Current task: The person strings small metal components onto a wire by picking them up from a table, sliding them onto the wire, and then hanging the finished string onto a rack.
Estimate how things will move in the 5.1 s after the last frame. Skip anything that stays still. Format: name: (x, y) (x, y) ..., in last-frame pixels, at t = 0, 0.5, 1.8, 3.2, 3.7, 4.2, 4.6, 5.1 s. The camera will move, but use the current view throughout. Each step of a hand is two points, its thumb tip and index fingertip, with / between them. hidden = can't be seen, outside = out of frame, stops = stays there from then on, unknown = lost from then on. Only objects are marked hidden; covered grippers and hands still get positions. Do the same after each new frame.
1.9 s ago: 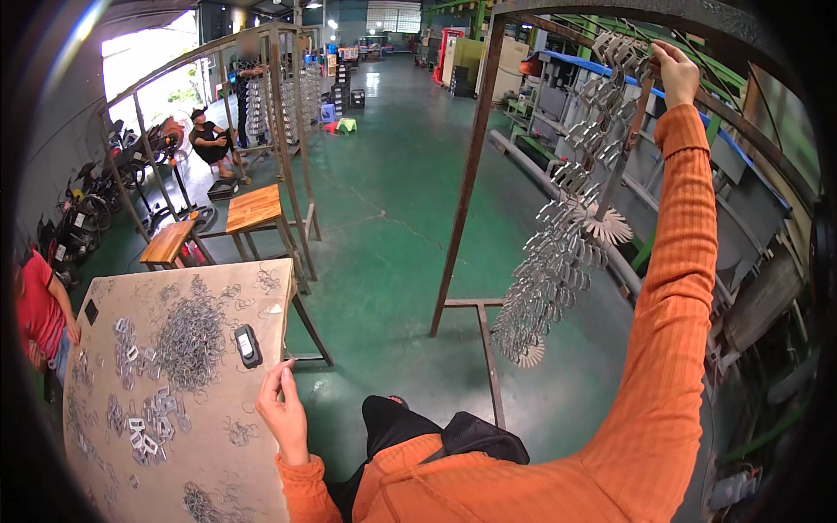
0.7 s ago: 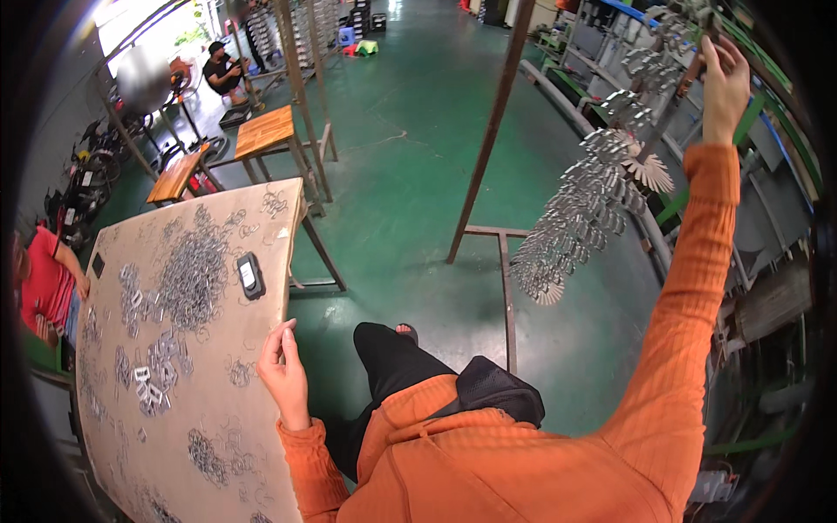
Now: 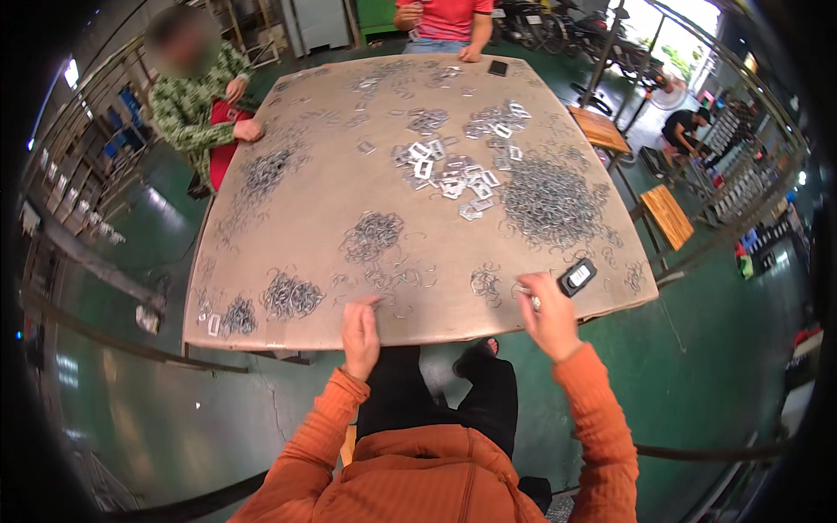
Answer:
left hand: (370, 310)/(377, 302) (369, 309)/(364, 293) (383, 315)/(386, 298) (380, 322)/(384, 309) (381, 325)/(384, 314) (377, 327)/(381, 316) (384, 328)/(388, 315) (383, 324)/(389, 313)
right hand: (522, 295)/(522, 282) (388, 245)/(391, 218) (387, 222)/(382, 213) (391, 209)/(372, 206) (383, 236)/(381, 231) (343, 239)/(343, 236) (383, 226)/(383, 220) (357, 248)/(360, 243)

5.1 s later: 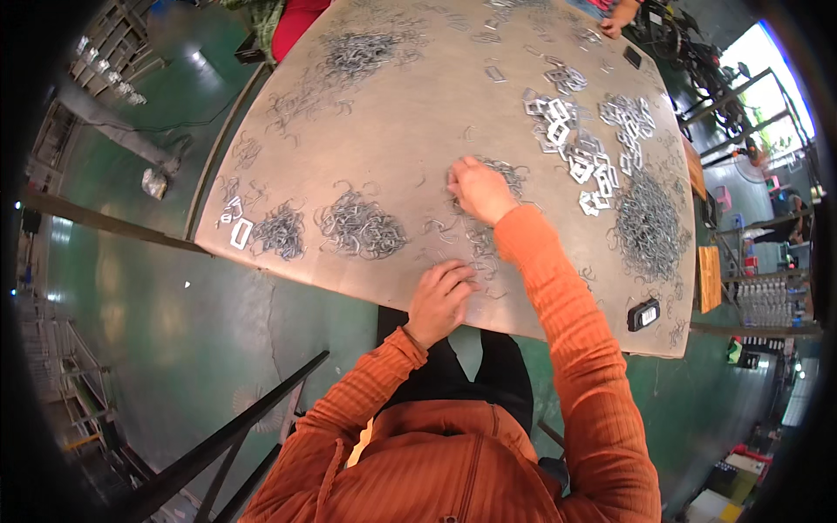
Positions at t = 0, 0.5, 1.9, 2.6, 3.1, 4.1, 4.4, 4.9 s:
left hand: (460, 292)/(474, 287) (465, 214)/(478, 203) (524, 478)/(519, 471) (526, 470)/(524, 474) (532, 433)/(523, 452) (551, 347)/(556, 347) (512, 137)/(512, 135) (522, 101)/(517, 98)
right hand: (451, 189)/(456, 184) (535, 182)/(535, 179) (620, 256)/(622, 252) (618, 254)/(618, 250) (609, 258)/(609, 253) (471, 181)/(470, 179) (536, 138)/(535, 137) (560, 123)/(558, 122)

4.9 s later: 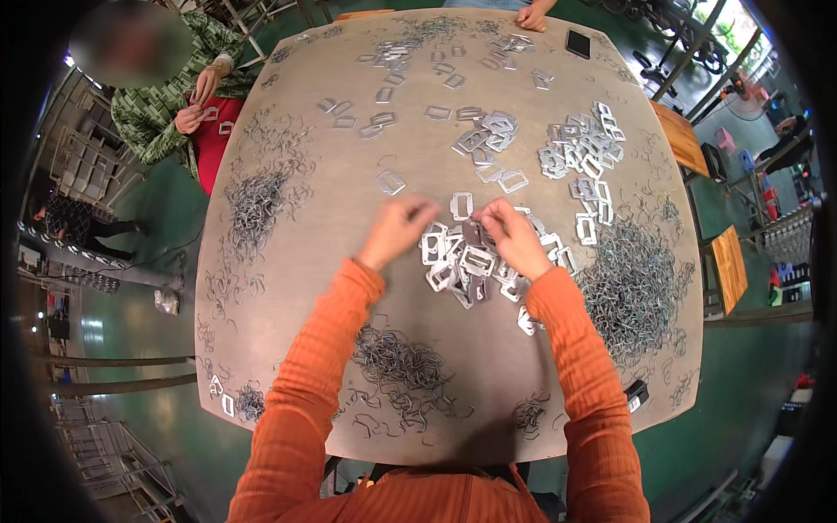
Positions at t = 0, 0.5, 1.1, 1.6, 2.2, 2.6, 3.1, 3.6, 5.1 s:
silver rectangular buckle: hidden hidden hidden hidden hidden hidden hidden (477, 351) (523, 430)
small wire hook: hidden hidden hidden hidden hidden (581, 420) (533, 427) (525, 410) (532, 419)
left hand: (433, 205)/(430, 197) (349, 174)/(340, 173) (391, 302)/(397, 283) (400, 325)/(404, 307) (396, 341)/(390, 316) (453, 269)/(432, 228) (497, 326)/(494, 312) (463, 340)/(472, 333) (475, 333)/(467, 320)
right hand: (486, 216)/(486, 212) (552, 243)/(551, 243) (525, 248)/(528, 243) (532, 241)/(534, 239) (574, 344)/(578, 340) (579, 425)/(580, 418) (533, 433)/(532, 427) (523, 417)/(521, 410) (534, 427)/(537, 420)

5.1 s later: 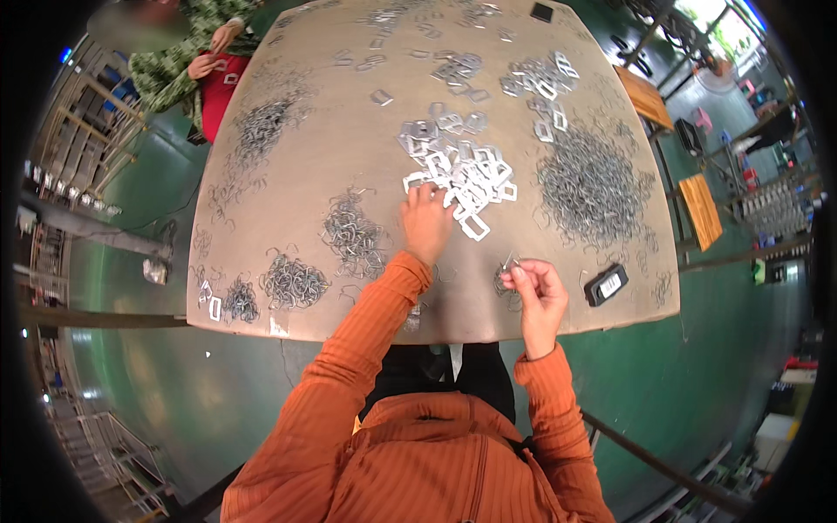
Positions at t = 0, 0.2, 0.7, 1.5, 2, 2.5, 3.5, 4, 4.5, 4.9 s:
silver rectangular buckle: (505, 276) (476, 268) (420, 262) (285, 257) (332, 242) (377, 243) (456, 244) (418, 241) (400, 235) (330, 213)
silver rectangular buckle: hidden (446, 197) (397, 221) (268, 232) (314, 228) (377, 226) (458, 227) (423, 226) (402, 222) (325, 194)
silver rectangular buckle: hidden hidden hidden hidden hidden hidden hidden (411, 164) (400, 170) (314, 163)
small wire hook: (511, 263) (481, 260) (420, 244) hidden hidden hidden hidden hidden hidden hidden
small wire hook: hidden hidden hidden hidden (379, 190) (387, 218) (468, 206) (431, 206) (410, 196) (322, 181)
left hand: (452, 202)/(445, 190) (448, 201)/(444, 194) (390, 210)/(394, 200) (258, 230)/(261, 220) (302, 234)/(304, 215) (364, 232)/(359, 227) (411, 183)/(414, 172) (398, 160)/(398, 156) (384, 173)/(382, 162) (302, 171)/(298, 161)
right hand: (514, 271)/(516, 265) (494, 264)/(495, 256) (428, 248)/(429, 241) (375, 188)/(376, 185) (378, 192)/(383, 184) (392, 212)/(402, 196) (477, 207)/(494, 198) (439, 210)/(454, 199) (415, 205)/(427, 190) (413, 257)/(413, 246)

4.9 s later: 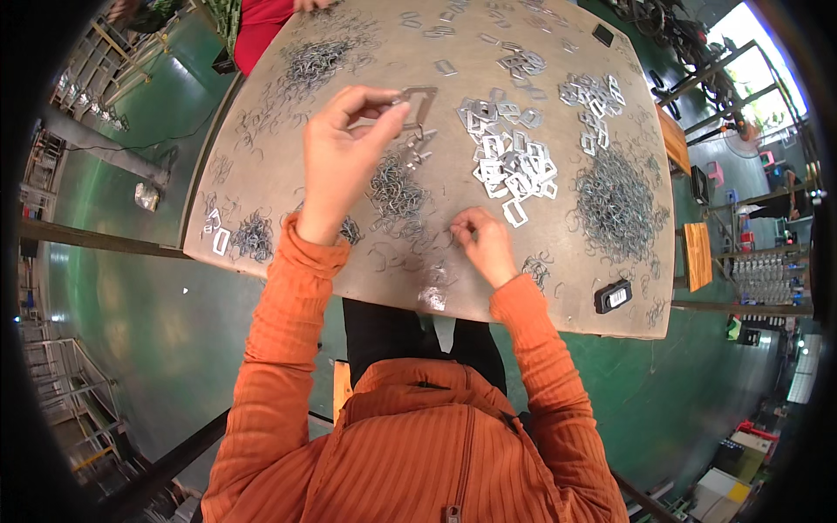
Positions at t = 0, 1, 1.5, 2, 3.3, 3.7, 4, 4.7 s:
silver rectangular buckle: (416, 106) (398, 342) (454, 367) (467, 348) (479, 344) (480, 346) (482, 347) (498, 353)
small wire hook: hidden hidden (414, 187) hidden (492, 343) (493, 342) (494, 344) (498, 362)
left hand: (403, 110)/(397, 99) (378, 350)/(378, 337) (441, 362)/(446, 354) (457, 350)/(465, 343) (472, 345)/(477, 336) (471, 349)/(478, 337) (473, 352)/(481, 334) (463, 259)/(471, 242)
right hand: (453, 228)/(455, 217) (370, 184)/(371, 180) (410, 190)/(414, 185) (736, 405)/(769, 383) (496, 348)/(505, 334) (497, 347)/(507, 337) (496, 352)/(508, 344) (500, 366)/(509, 365)

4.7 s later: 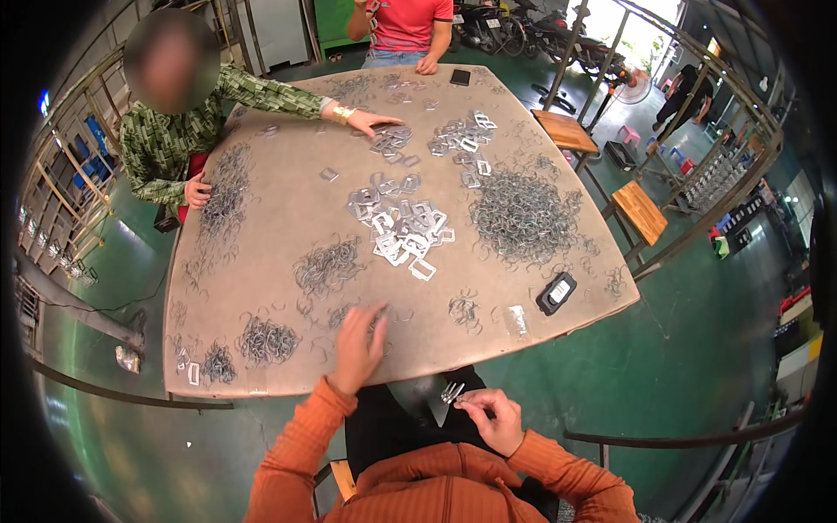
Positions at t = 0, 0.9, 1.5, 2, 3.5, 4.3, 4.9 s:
silver rectangular buckle: (454, 394) (453, 393) (441, 388) (433, 393) hidden hidden hidden
silver rectangular buckle: hidden (390, 242) (410, 303) (429, 379) (429, 389) (447, 385) (455, 393)
small wire hook: (459, 401) (457, 402) (444, 397) (437, 397) hidden hidden hidden
small wire hook: hidden hidden hidden hidden (388, 309) (454, 374) (460, 399)
left hand: (383, 326)/(383, 308) (393, 257)/(394, 244) (401, 306)/(394, 299) (418, 386)/(409, 377) (424, 396)/(422, 388) (432, 396)/(430, 388) (422, 289)/(408, 273)
right hand: (463, 405)/(470, 400) (463, 404)/(468, 399) (447, 400)/(454, 393) (445, 398)/(450, 390) (404, 311)/(408, 298) (458, 382)/(468, 374) (466, 400)/(475, 400)

